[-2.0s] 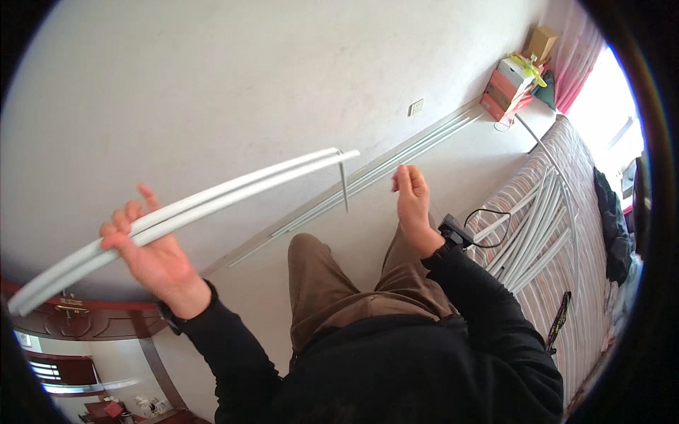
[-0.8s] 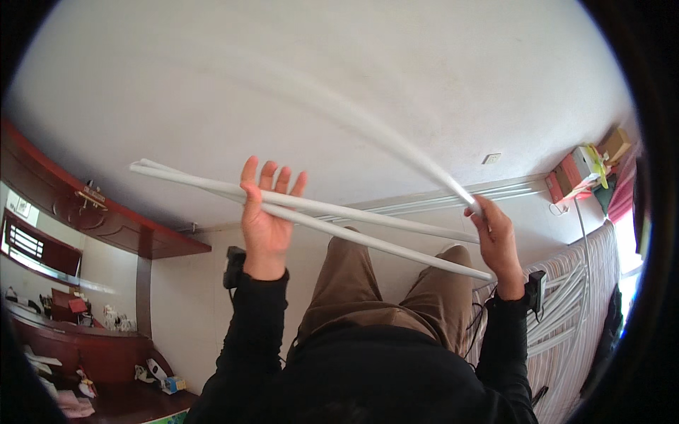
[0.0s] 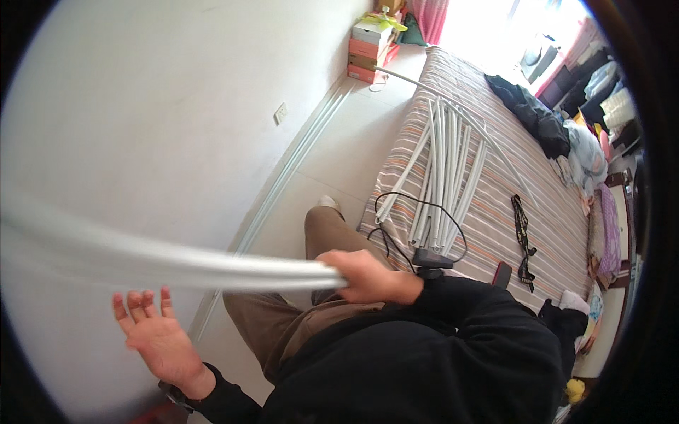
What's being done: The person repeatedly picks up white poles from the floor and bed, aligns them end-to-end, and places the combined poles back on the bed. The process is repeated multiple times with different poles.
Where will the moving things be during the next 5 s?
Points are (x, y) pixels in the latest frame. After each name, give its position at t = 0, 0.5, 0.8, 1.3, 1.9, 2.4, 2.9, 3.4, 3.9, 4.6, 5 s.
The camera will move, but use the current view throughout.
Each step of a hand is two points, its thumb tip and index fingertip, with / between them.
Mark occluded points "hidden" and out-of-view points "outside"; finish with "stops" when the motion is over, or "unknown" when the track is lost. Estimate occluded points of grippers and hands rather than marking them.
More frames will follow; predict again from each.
white folding pole: (207, 269) (488, 203) (472, 179) (539, 224) (474, 216) (457, 196) (447, 180) hidden hidden hidden hidden
white folding pole: hidden hidden hidden hidden hidden hidden hidden (251, 163) (251, 163) (253, 179) (258, 180)
left hand: (129, 344)/(123, 298) (222, 266)/(229, 266) (326, 263)/(328, 261) (329, 261)/(332, 262) (302, 265)/(306, 266) (301, 272)/(305, 273) (277, 272)/(281, 273) (237, 299)/(230, 294) (239, 311)/(231, 304) (239, 323)/(231, 317) (240, 317)/(233, 309)
right hand: (333, 284)/(320, 265) (461, 241)/(465, 236) (459, 229)/(457, 218) (504, 276)/(510, 273) (459, 268)/(466, 267) (440, 228)/(463, 217) (411, 220)/(431, 195) (181, 225)/(178, 222) (268, 218)/(270, 218) (281, 226)/(279, 224) (281, 229)/(281, 230)

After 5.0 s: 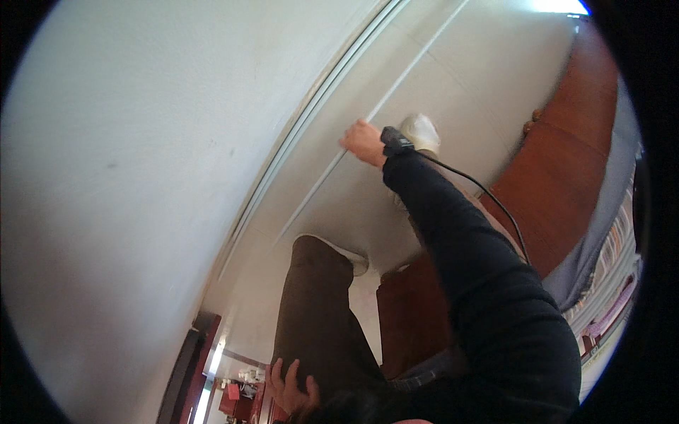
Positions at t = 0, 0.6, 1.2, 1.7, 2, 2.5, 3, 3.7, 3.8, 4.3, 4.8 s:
white folding pole: (370, 117) hidden outside hidden hidden hidden hidden hidden hidden hidden hidden
left hand: (309, 379)/(295, 364) (324, 359)/(289, 355) (313, 419)/outside outside outside outside outside outside outside outside outside
right hand: (350, 145)/(351, 145) (333, 329)/(325, 325) (621, 281)/(626, 230) unknown

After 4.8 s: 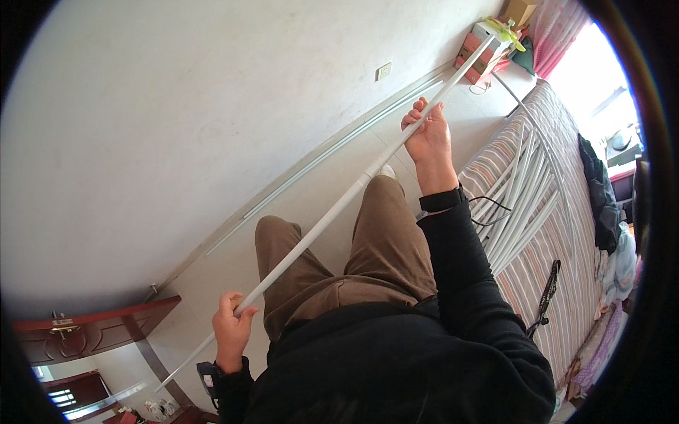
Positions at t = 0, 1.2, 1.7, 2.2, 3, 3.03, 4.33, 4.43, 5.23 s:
white folding pole: (332, 214) (295, 207) (281, 201) (275, 171) (280, 199) (280, 195) (310, 185) (312, 189) (329, 185)
left hand: (250, 303)/(242, 306) (223, 306)/(211, 309) (224, 307)/(210, 309) (213, 289)/(204, 292) (219, 290)/(208, 291) (224, 288)/(213, 290) (256, 262)/(234, 279) (264, 269)/(243, 285) (265, 279)/(258, 282)
right hand: (437, 103)/(423, 102) (412, 83)/(426, 83) (397, 77)/(383, 78) (378, 99)/(397, 85) (405, 52)/(381, 54) (393, 60)/(370, 65) (430, 71)/(402, 89) (431, 65)/(404, 85) (435, 59)/(412, 79)

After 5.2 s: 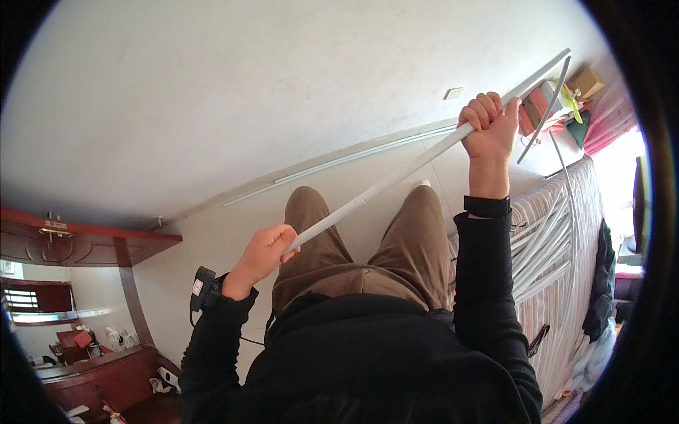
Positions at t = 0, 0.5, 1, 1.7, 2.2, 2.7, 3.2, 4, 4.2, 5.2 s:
white folding pole: (403, 173) (409, 178) (402, 173) (404, 170) (403, 171) (403, 171) (406, 162) (274, 134) (267, 133) (283, 192)
left hand: (303, 243)/(292, 244) (303, 253)/(298, 248) (286, 242)/(280, 240) (280, 234)/(270, 232) (282, 237)/(271, 234) (279, 237)/(271, 239) (265, 240)/(255, 241) (293, 120)/(300, 103) (215, 129)/(230, 130) (203, 171)/(216, 160)
right hand: (519, 101)/(498, 111) (527, 106)/(507, 119) (530, 108)/(511, 119) (529, 113)/(509, 122) unknown

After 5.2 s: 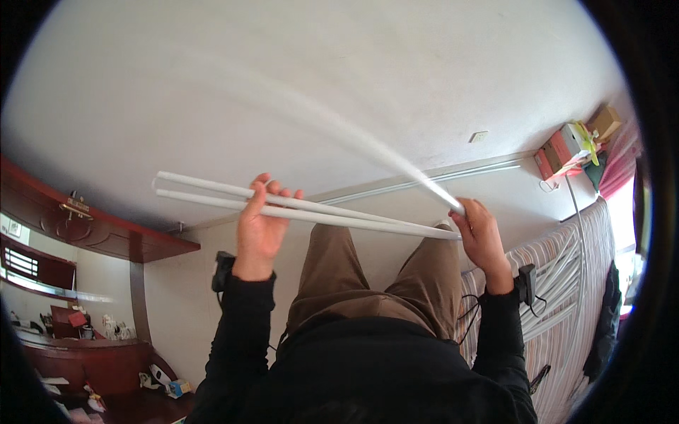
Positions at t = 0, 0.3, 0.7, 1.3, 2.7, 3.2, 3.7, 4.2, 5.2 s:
white folding pole: (324, 214) (322, 210) (353, 228) (427, 181) (586, 322) (528, 328) (528, 313) (539, 298) hidden
left hand: (251, 184)/(264, 177) (252, 195)/(281, 173) (298, 194)/(299, 168) (416, 189)/(443, 172) (436, 395)/(444, 402) (442, 327)/(457, 323) (417, 293)/(429, 283) (396, 267)/(404, 262) (314, 236)/(313, 230)
right hand: (456, 216)/(456, 204) (435, 252)/(434, 234) (417, 301)/(419, 285) (434, 308)/(444, 295) (535, 334)/(538, 337) (496, 350)/(501, 352) (503, 324)/(520, 333) (510, 310)/(534, 314) (399, 192)/(400, 193)

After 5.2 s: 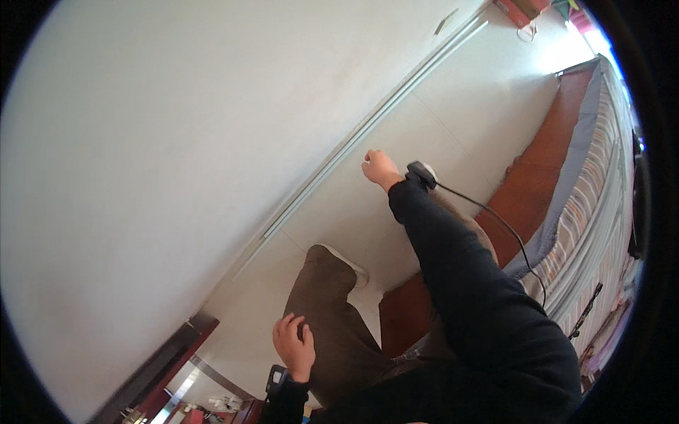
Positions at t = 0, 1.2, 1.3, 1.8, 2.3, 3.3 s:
white folding pole: (358, 141) (381, 170) (382, 170) (368, 168) (365, 257) (399, 312)
left hand: (306, 328)/(300, 320) (306, 336)/(302, 326) (306, 336)/(302, 325) (325, 314)/(321, 307) (358, 316)/(358, 308) (321, 417)/(314, 421)
right hand: (366, 163)/(368, 159) (383, 166)/(381, 166) (384, 168)/(381, 167) (349, 194)/(342, 193) (359, 272)/(334, 271) (588, 203)/(557, 173)

